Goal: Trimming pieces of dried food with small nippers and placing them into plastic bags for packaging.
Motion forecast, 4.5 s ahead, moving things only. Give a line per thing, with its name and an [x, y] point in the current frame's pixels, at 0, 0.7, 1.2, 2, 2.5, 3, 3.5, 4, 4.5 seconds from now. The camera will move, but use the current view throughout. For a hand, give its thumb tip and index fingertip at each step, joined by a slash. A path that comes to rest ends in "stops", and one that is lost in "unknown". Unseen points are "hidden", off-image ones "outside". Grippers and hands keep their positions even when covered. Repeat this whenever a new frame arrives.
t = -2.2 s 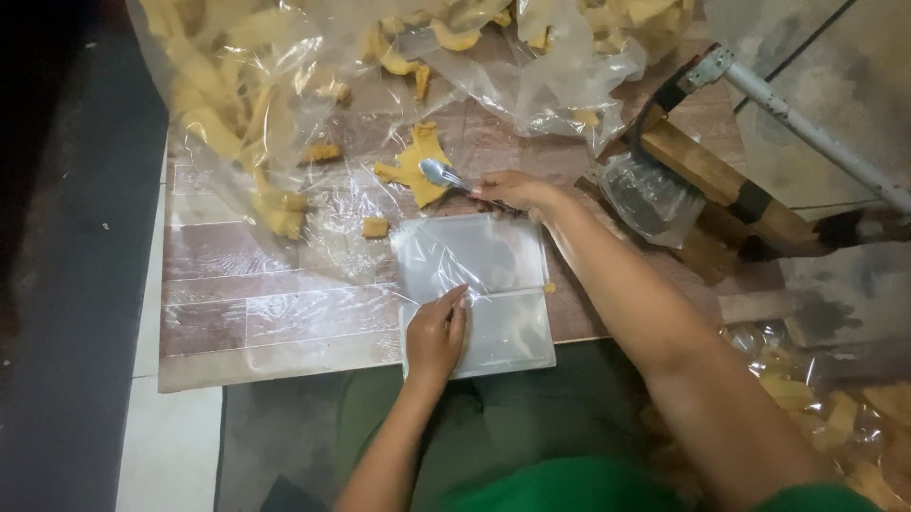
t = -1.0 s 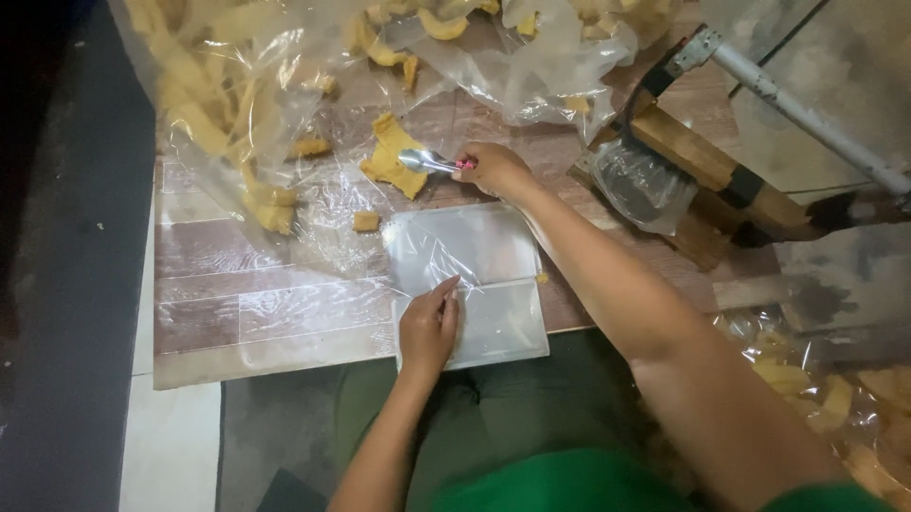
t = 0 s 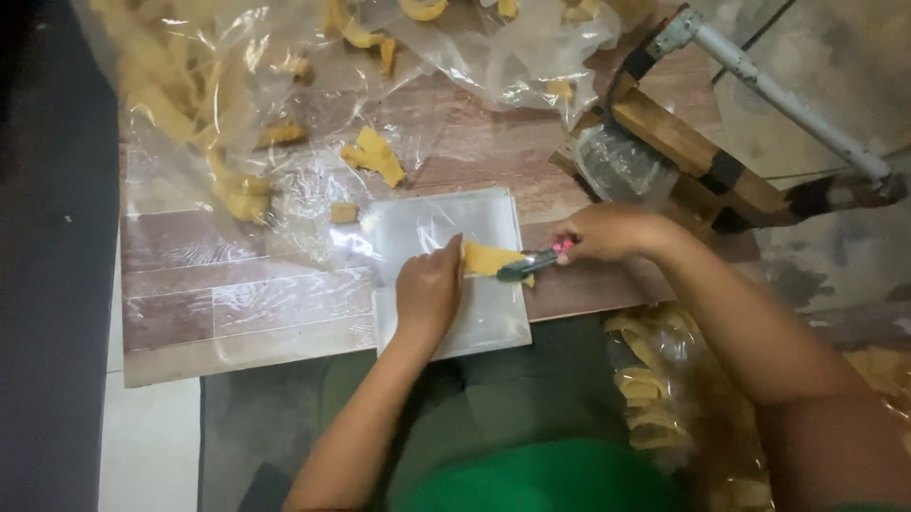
metal tongs with pink band: [538, 260] [470, 208] [449, 177] [504, 218] [530, 258] [517, 243] [518, 207] [511, 230] [497, 237]
small clear plastic bag: [438, 242] [384, 248] [385, 247] [411, 250] [408, 246] [421, 256] [399, 250] [408, 252] [429, 259]
yellow dried food slice: [490, 260] [390, 221] [382, 243] [404, 251] [388, 246] [414, 262] [391, 251] [403, 256] [433, 264]
clump of yellow dried food slices: [374, 156] [374, 156] [374, 156] [430, 194] [455, 253] [445, 224] [445, 167] [422, 198] [413, 202]
left hand: [455, 258]/[460, 237] [357, 234]/[366, 214] [360, 232]/[365, 213] [389, 237]/[395, 220] [424, 256]/[426, 229] [395, 237]/[403, 218] [372, 230]/[381, 211] [382, 237]/[381, 207] [416, 246]/[416, 221]
right hand: [558, 267]/[558, 252] [505, 207]/[487, 202] [478, 202]/[468, 179] [526, 234]/[513, 211] [567, 272]/[554, 252] [550, 258]/[535, 234] [541, 236]/[534, 205] [536, 257]/[524, 222] [524, 263]/[512, 228]

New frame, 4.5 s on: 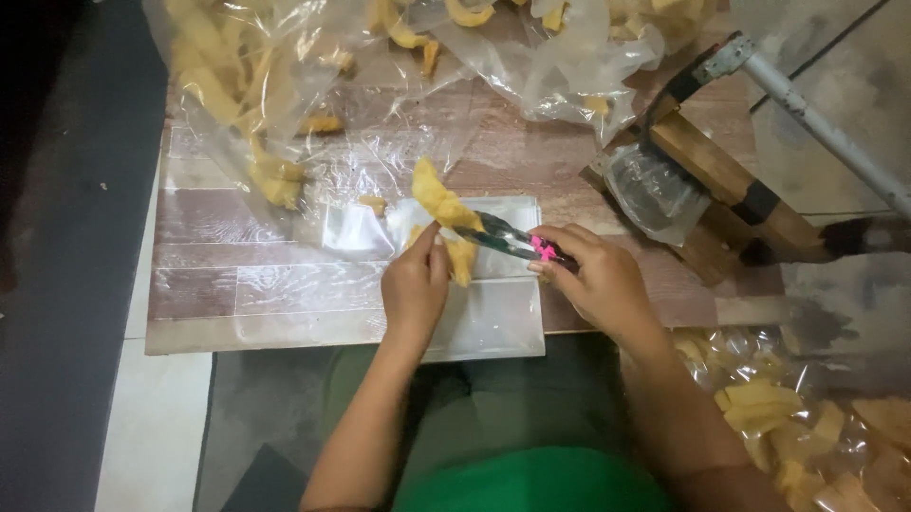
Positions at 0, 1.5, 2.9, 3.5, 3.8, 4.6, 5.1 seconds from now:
metal tongs with pink band: [518, 243] [532, 269] [444, 75] [533, 201] [544, 246] [538, 257] [579, 227]
small clear plastic bag: [448, 259] [441, 252] [397, 251] [403, 284] [403, 285] [458, 269] [445, 291]
clump of yellow dried food slices: [441, 201] [457, 246] [394, 240] [401, 277] [401, 282] hidden hidden
long yellow dried food slice: hidden hidden [412, 45] [460, 165] [476, 251] [473, 248] [444, 287]
curved yellow dried food strip: hidden hidden hidden hidden hidden [496, 222] [517, 237]
left hand: [437, 244]/[439, 221] [458, 282]/[439, 225] [393, 240]/[391, 237] [416, 283]/[402, 254] [424, 318]/[401, 246] [464, 303]/[446, 244] [467, 289]/[450, 238]
right hand: [543, 271]/[534, 235] [565, 291]/[550, 264] [470, 92]/[465, 78] [550, 211]/[544, 213] [564, 254]/[547, 255] [567, 281]/[558, 247] [594, 265]/[592, 226]

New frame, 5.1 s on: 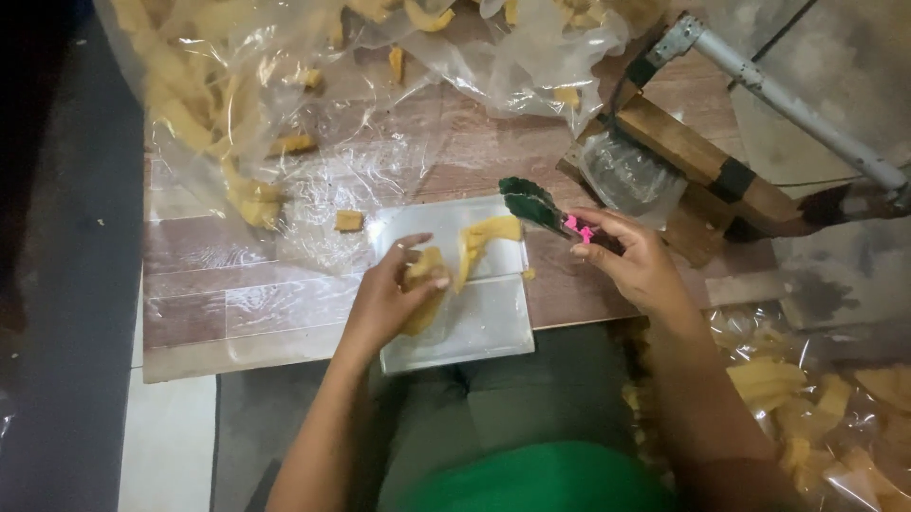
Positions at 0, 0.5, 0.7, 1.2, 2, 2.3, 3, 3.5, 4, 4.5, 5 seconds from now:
metal tongs with pink band: [555, 218] [543, 223] [545, 249] [583, 200] [526, 240] [539, 240] [525, 250] [579, 246] [591, 248] [606, 250] [606, 250]
small clear plastic bag: [427, 293] [434, 328] [395, 312] [418, 303] [433, 274] [433, 270] [455, 268] [442, 283] [502, 322] [539, 301] [595, 275]
long yellow dried food slice: [426, 289] [431, 326] [396, 307] hidden hidden hidden hidden hidden hidden hidden hidden
curved yellow dried food strip: [492, 229] [492, 229] [492, 229] [492, 173] [446, 225] [451, 234] [457, 245] [438, 238] [513, 273] [548, 275] hidden
left hand: [447, 289]/[429, 239] [411, 267]/[452, 270] [358, 258]/[404, 262] [428, 292]/[416, 260] [456, 289]/[405, 240] [449, 285]/[406, 237] [462, 290]/[435, 238] [449, 266]/[429, 243] [505, 290]/[510, 282] [553, 282]/[544, 259] [586, 235]/[593, 218]
right hand: [573, 255]/[568, 216] [557, 257]/[556, 213] [568, 275]/[562, 239] [603, 232]/[599, 201] [568, 256]/[557, 232] [592, 254]/[578, 228] [573, 266]/[558, 246] [583, 272]/[599, 236] [520, 292]/[521, 270] [555, 265]/[558, 256] [660, 233]/[646, 199]

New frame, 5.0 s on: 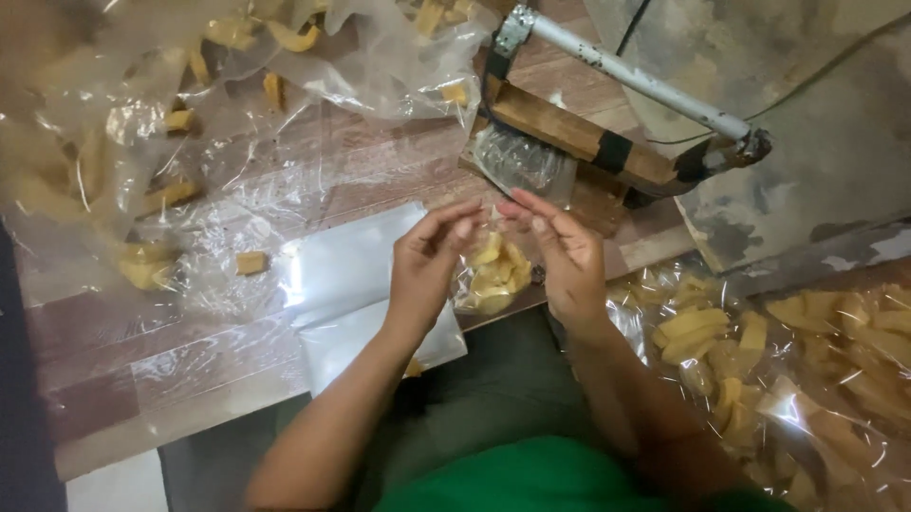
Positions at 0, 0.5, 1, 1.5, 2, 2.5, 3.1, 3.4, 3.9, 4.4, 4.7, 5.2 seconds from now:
small clear plastic bag: [492, 266] [505, 254] [532, 227] [587, 148] [591, 142] [569, 188] [536, 254] [520, 252] [539, 285] [637, 268] hidden hidden
left hand: [475, 228]/[481, 210] [483, 195]/[487, 196] [519, 206]/[524, 190] [582, 76]/[586, 78] [582, 63]/[584, 68] [567, 135]/[562, 133] [523, 226]/[518, 224] [461, 204]/[457, 205] [545, 256]/[521, 232] [603, 306]/[565, 227] [601, 301]/[584, 237] [485, 329]/[480, 290]
right hand: [540, 214]/[525, 183] [570, 204]/[559, 195] [595, 216]/[590, 201] [675, 124]/[675, 120] [680, 112]/[679, 111] [640, 143]/[680, 133] [583, 213]/[569, 224] [576, 243]/[565, 253] [566, 298]/[548, 278] [664, 288]/[675, 258] outside [774, 269]/[845, 271]

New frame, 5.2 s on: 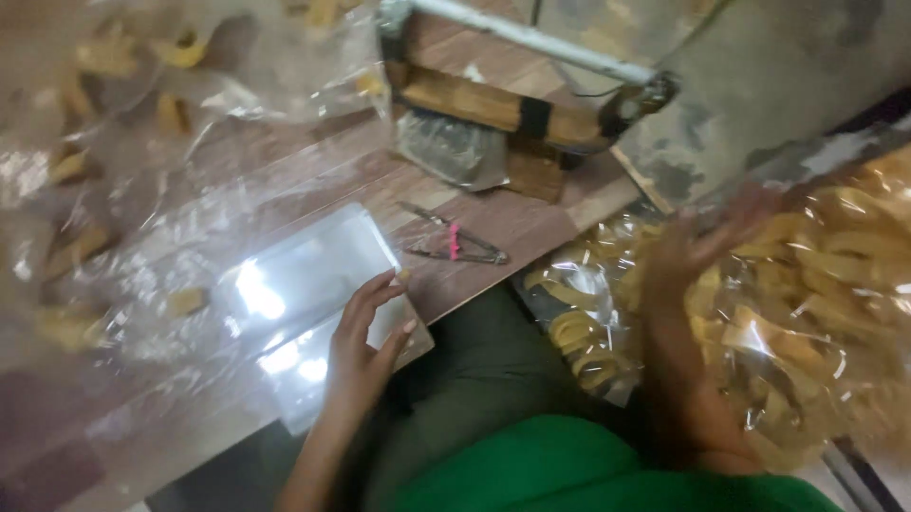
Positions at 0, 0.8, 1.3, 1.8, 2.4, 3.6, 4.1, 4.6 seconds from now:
metal tongs with pink band: [450, 239] [450, 239] [450, 239] [450, 239] [450, 239] [450, 239] [427, 246] [315, 250]
small clear plastic bag: hidden [285, 288] [285, 288] [281, 288] [290, 299] [314, 364] [225, 375] [211, 362]
left hand: [417, 327]/[405, 290] [258, 380]/[247, 359] [259, 360]/[249, 342] [261, 349]/[253, 341] [253, 341]/[254, 334] [356, 373]/[355, 338] [208, 390]/[205, 375] [212, 398]/[212, 389]
right hand: [692, 208]/[753, 198] [356, 289]/[334, 264] [340, 288]/[324, 261] [336, 310]/[320, 299] [337, 279]/[341, 277] [359, 325]/[351, 320] [439, 274]/[447, 232] [345, 267]/[322, 231]

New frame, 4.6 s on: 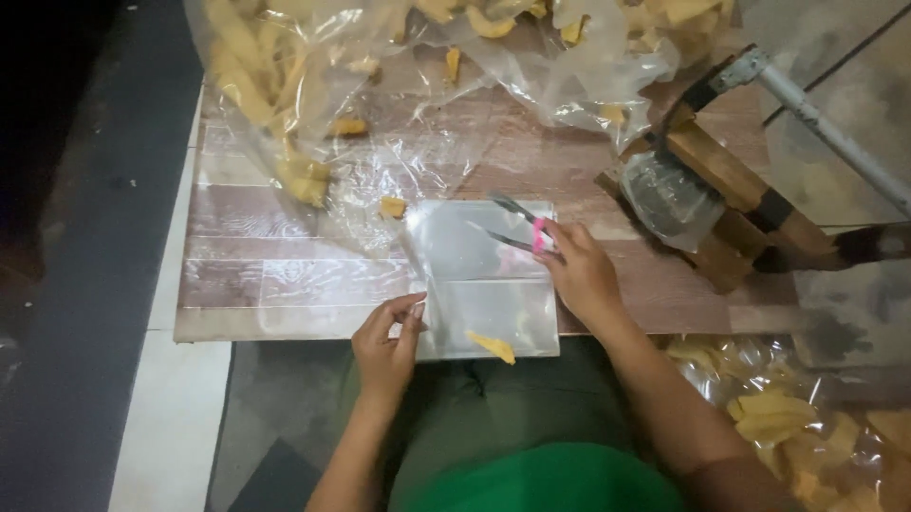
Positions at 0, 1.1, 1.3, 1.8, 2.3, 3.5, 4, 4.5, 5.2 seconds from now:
metal tongs with pink band: [525, 232] [340, 174] [379, 175] [518, 216] [506, 213] [523, 282] [440, 221] [507, 234] [514, 290]
small clear plastic bag: [431, 277] [418, 279] [423, 278] [426, 271] [428, 256] [426, 262] [400, 260] [402, 256] [466, 250]
curved yellow dried food strip: hidden hidden hidden [450, 181] [450, 181] [428, 264] [398, 260] [400, 256] hidden
wide yellow dried food slice: hidden [277, 163] [317, 160] [415, 193] [415, 193] [415, 193] [415, 193] [452, 200] [475, 250]
left hand: [419, 306]/[423, 299] [414, 322]/[413, 308] [414, 321]/[414, 308] [416, 320]/[416, 306] [427, 288]/[428, 276] [422, 270]/[433, 251] [390, 265]/[394, 258] [386, 265]/[395, 248] [511, 329]/[527, 301]
right hand: [539, 259]/[542, 220] [378, 193]/[362, 161] [420, 194]/[410, 160] [545, 236]/[546, 201] [528, 235]/[528, 205] [566, 291]/[558, 268] [469, 239]/[463, 210] [527, 262]/[520, 244] [538, 320]/[525, 310]

